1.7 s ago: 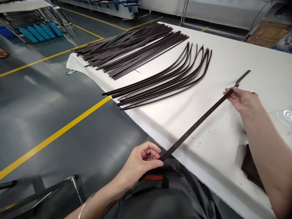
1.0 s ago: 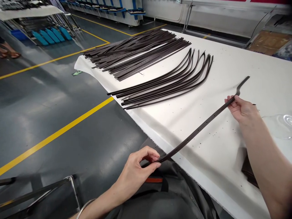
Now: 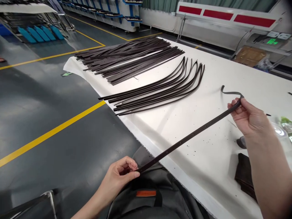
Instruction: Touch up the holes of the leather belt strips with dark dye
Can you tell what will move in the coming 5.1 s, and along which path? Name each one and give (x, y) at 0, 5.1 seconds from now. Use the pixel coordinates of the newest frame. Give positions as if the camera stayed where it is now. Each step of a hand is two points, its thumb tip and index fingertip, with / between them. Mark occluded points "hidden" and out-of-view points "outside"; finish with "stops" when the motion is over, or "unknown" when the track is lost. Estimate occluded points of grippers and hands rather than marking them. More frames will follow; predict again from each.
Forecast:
dark leather belt strip: (192, 135) (164, 107)
right hand: (243, 101)/(242, 100) (198, 85)/(201, 85)

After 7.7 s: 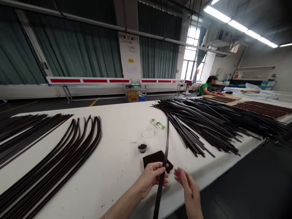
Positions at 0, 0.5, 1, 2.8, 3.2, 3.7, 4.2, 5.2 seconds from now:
dark leather belt strip: (166, 157) (132, 176) (113, 188) (79, 218) (103, 182) (112, 163) (121, 157) (122, 157)
thin metal dye applicator: hidden (162, 126) hidden hidden (126, 151) (135, 137) (144, 137) (142, 143)
left hand: (168, 168)/(169, 168) outside (104, 218)/(111, 205) outside (101, 185)/(110, 182) (111, 165)/(116, 163) (119, 160)/(123, 159) (120, 162)/(123, 159)
right hand: (178, 173)/(175, 170) (157, 110)/(156, 110) (131, 121)/(133, 119) unknown

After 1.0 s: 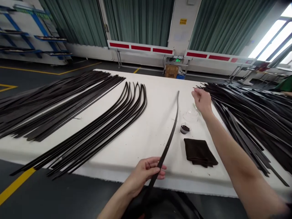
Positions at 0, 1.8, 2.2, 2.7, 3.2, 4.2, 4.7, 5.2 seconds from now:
dark leather belt strip: (166, 149) (143, 157) (157, 140) (163, 128) (166, 125) stops
thin metal dye applicator: hidden hidden (180, 124) (187, 114) (194, 117) (187, 121) (193, 118) (185, 119)
left hand: (163, 169)/(163, 161) (125, 189)/(131, 185) (158, 143)/(162, 143) (163, 129)/(166, 129) (165, 127)/(167, 127) stops

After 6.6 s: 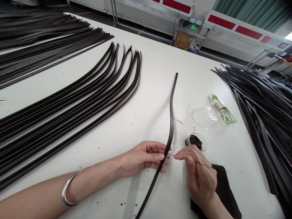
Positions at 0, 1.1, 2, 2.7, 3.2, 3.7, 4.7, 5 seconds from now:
thin metal dye applicator: (195, 162) (194, 163) (211, 139) (209, 146) (196, 162) (195, 162) (193, 163) (202, 166)
right hand: (188, 159)/(179, 161) (185, 160)/(176, 161) (207, 138)/(202, 145) (214, 144)/(200, 148) (192, 160)/(183, 161) (188, 160)/(180, 161) (184, 159)/(175, 161) (195, 161)/(182, 158)

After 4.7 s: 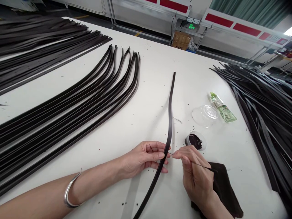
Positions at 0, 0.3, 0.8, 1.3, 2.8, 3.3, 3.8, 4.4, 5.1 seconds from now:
thin metal dye applicator: (192, 162) (200, 164) (191, 125) (225, 139) (208, 141) (194, 158) (192, 159) (190, 162) (191, 161)
left hand: (167, 155)/(171, 151) (166, 155)/(170, 150) (163, 157)/(169, 152) (163, 149)/(167, 147) (165, 152)/(168, 149) (165, 155)/(167, 150) (166, 155)/(168, 151) stops
right hand: (183, 158)/(174, 160) (194, 160)/(181, 157) (175, 121)/(179, 121) (222, 135)/(208, 137) (209, 138)/(196, 146) (188, 155)/(179, 158) (185, 154)/(175, 157) (182, 156)/(173, 161) (183, 157)/(174, 160)

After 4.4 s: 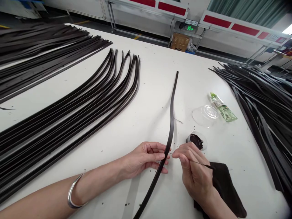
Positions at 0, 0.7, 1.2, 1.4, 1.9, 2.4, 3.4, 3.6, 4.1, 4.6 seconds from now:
thin metal dye applicator: (191, 161) (192, 160) (191, 161) (191, 161) (204, 161) (196, 152) (211, 139) (209, 139) (213, 140) (197, 162)
right hand: (183, 155)/(174, 160) (184, 156)/(175, 159) (184, 156)/(175, 159) (185, 156)/(175, 160) (195, 155)/(182, 155) (176, 141)/(184, 141) (206, 136)/(200, 144) (205, 136)/(200, 143) (217, 136)/(202, 143) (191, 157)/(182, 162)

